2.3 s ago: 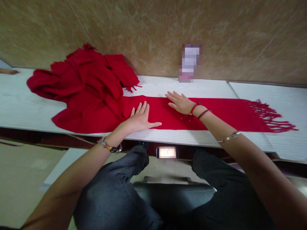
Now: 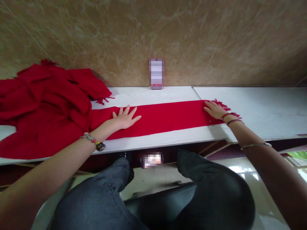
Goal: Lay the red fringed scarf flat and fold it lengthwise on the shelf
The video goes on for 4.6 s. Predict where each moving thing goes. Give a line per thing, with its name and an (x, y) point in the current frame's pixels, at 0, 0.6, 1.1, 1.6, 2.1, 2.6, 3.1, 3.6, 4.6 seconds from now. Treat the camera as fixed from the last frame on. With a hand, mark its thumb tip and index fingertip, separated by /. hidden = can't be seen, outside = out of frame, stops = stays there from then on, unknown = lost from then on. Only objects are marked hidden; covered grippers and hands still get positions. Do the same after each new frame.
red fringed scarf: (151, 119) (150, 116) (145, 114) (151, 126) (162, 123) (162, 124) (160, 121) (154, 116) (147, 120)
left hand: (141, 116)/(135, 108) (177, 125)/(177, 111) (172, 124)/(172, 111) (174, 118)/(175, 108) (184, 105)/(183, 104) (182, 104)/(184, 103) (186, 88)/(188, 85) (187, 57)/(187, 53) (167, 64)/(171, 59)

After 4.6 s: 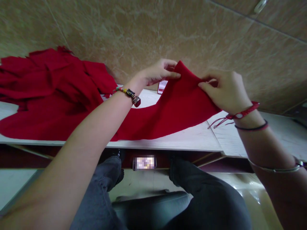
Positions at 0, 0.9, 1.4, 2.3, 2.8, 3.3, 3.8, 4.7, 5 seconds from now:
red fringed scarf: (153, 121) (154, 115) (149, 121) (151, 120) (141, 114) (139, 116) (146, 119) (151, 128) (155, 126)
left hand: (182, 75)/(185, 72) (194, 109)/(192, 109) (171, 121)/(173, 112) (197, 139)/(193, 114) (167, 101)/(172, 95) (172, 112)/(177, 110) (194, 133)/(192, 126) (168, 108)/(164, 107) (175, 113)/(174, 108)
right hand: (201, 85)/(197, 84) (203, 123)/(200, 121) (201, 117)/(199, 109) (199, 107)/(196, 102) (193, 77)/(197, 77) unknown

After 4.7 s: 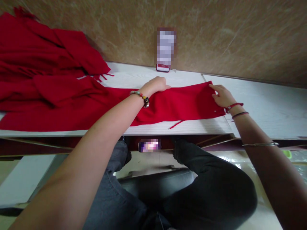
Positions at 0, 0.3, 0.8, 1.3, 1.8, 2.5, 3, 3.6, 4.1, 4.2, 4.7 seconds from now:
red fringed scarf: (151, 112) (155, 110) (137, 97) (137, 99) (135, 99) stops
left hand: (169, 88)/(165, 87) (177, 94)/(176, 88) (179, 93)/(183, 82) (182, 108)/(185, 98) (181, 106)/(182, 96) (180, 106)/(182, 97) unknown
right hand: (212, 96)/(207, 87) (211, 97)/(204, 89) (210, 98)/(203, 93) (203, 100)/(200, 94) (191, 104)/(188, 96) (188, 104)/(186, 95) (204, 103)/(204, 96) (194, 107)/(193, 99) (190, 103)/(191, 93) (187, 106)/(186, 97) (203, 102)/(205, 94)

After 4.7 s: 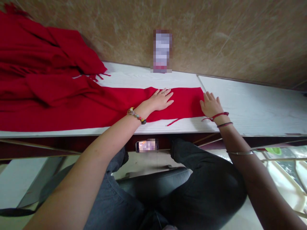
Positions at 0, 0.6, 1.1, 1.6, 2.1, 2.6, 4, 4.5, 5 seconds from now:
right hand: (199, 102)/(200, 94) (194, 98)/(194, 92) (183, 95)/(182, 89) (186, 91)/(187, 83) (191, 94)/(192, 89) (184, 98)/(183, 90) (201, 98)/(204, 92) (189, 105)/(188, 98) (194, 101)/(195, 92)

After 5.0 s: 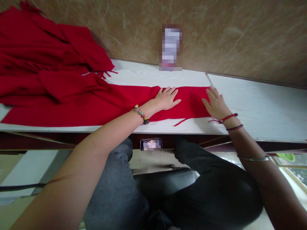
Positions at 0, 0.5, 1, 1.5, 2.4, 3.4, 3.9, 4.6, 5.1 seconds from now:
red fringed scarf: (139, 96) (139, 97) (139, 96) (138, 95) (152, 103) (154, 99) stops
right hand: (202, 101)/(203, 91) (203, 104)/(201, 97) (198, 103)/(195, 93) (210, 103)/(209, 98) (180, 110)/(175, 98) (178, 107)/(173, 98) (176, 111)/(169, 107) (178, 110)/(169, 108) (179, 107)/(171, 104)

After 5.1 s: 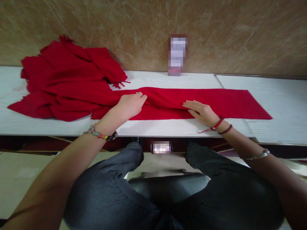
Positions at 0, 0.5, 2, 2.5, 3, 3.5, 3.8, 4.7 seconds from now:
red fringed scarf: (163, 103) (161, 104) (165, 104) (164, 105) (164, 105) (163, 104) (164, 105) (172, 104)
left hand: (141, 104)/(145, 100) (134, 104)/(139, 104) (148, 110)/(153, 109) (150, 116)/(152, 113) (152, 116)/(153, 114) (145, 109)/(151, 110) (145, 115)/(151, 115) (172, 117)/(176, 107)
right hand: (189, 110)/(180, 107) (190, 113)/(181, 111) (189, 115)/(180, 113) (190, 116)/(181, 114) (190, 117)/(181, 116) (197, 116)/(187, 112) (197, 118)/(187, 117) (197, 116)/(189, 107)

